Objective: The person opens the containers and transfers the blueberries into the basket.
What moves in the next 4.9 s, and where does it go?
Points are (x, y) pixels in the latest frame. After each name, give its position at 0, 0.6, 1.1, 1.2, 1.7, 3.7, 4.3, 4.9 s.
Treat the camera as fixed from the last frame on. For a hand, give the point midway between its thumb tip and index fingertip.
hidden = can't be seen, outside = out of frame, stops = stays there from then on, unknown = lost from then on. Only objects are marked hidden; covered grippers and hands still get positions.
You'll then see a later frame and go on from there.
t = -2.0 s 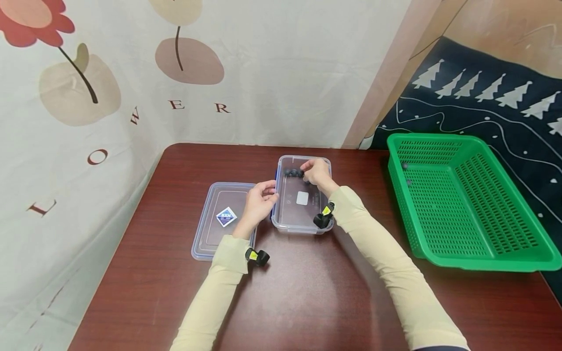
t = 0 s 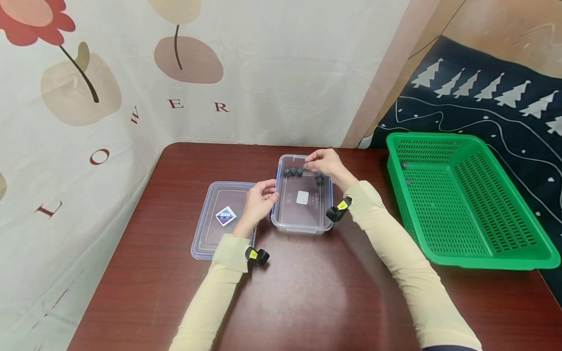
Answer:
blueberry: (306, 168) (331, 150) (365, 143) (375, 142) (409, 143) hidden hidden hidden
right hand: (299, 164) (324, 147) (359, 141) (369, 140) (405, 141) unknown

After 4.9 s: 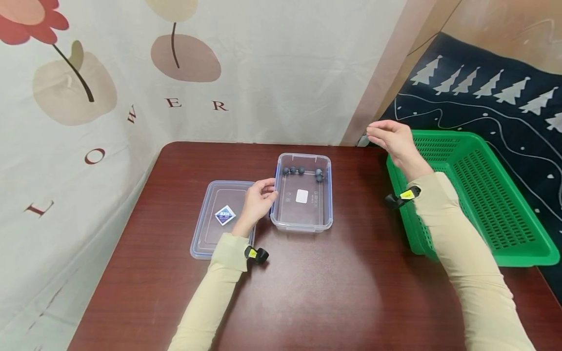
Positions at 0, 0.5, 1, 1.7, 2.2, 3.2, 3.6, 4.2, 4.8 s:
right hand: (361, 127) (324, 135) (299, 151) (292, 164) (292, 170) (288, 177) (287, 176) (287, 176) (293, 163)

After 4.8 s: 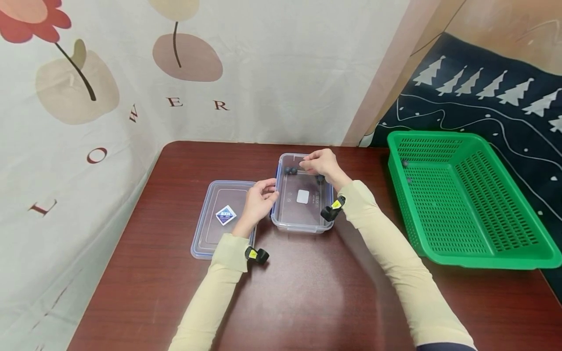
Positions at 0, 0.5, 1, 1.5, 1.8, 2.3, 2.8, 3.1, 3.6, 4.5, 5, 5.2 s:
blueberry: (301, 166) (315, 151) (338, 144) (373, 140) (397, 141) (431, 145) (442, 153) (439, 160) (413, 167) stops
right hand: (295, 163) (307, 152) (333, 144) (367, 140) (390, 140) (422, 146) (435, 154) (432, 162) (434, 163) (405, 138) (377, 133) (366, 133)

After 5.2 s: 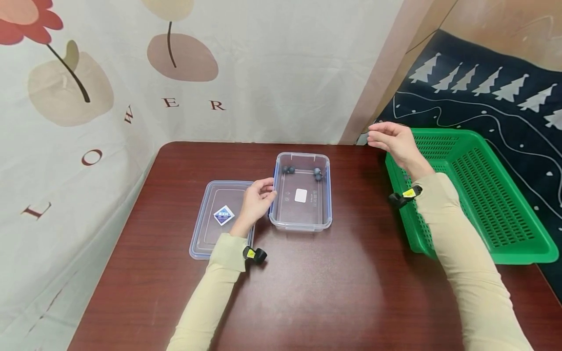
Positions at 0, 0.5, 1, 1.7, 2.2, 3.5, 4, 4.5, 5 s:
blueberry: (292, 171) (292, 171) (292, 171) (292, 171) (292, 171) (290, 178) (290, 172) (297, 161) (308, 151)
right hand: (362, 131) (329, 136) (302, 145) (284, 159) (285, 168) (282, 177) (284, 170) (290, 159) (301, 152)

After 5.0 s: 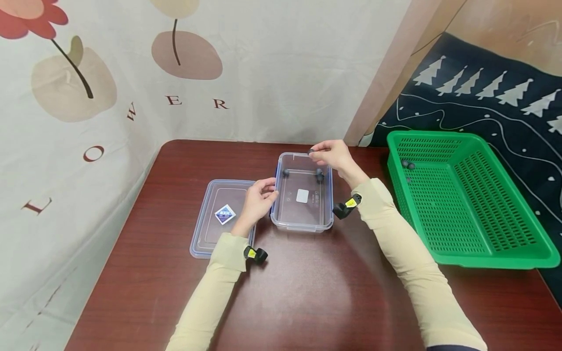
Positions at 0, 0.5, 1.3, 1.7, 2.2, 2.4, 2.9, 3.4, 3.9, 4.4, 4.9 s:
blueberry: (312, 151) (330, 144) (385, 141) (420, 145) (436, 161) (434, 166) (428, 175) (413, 190) hidden hidden hidden
right hand: (304, 153) (323, 145) (377, 142) (411, 146) (427, 162) (425, 166) (419, 175) unknown

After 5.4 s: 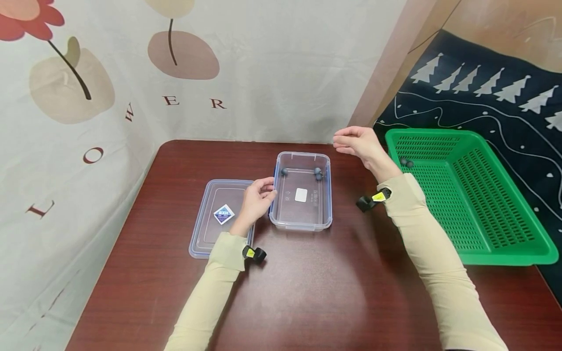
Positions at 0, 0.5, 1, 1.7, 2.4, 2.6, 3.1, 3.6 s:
right hand: (328, 137) (303, 146) (289, 156) (280, 168) (277, 172) stops

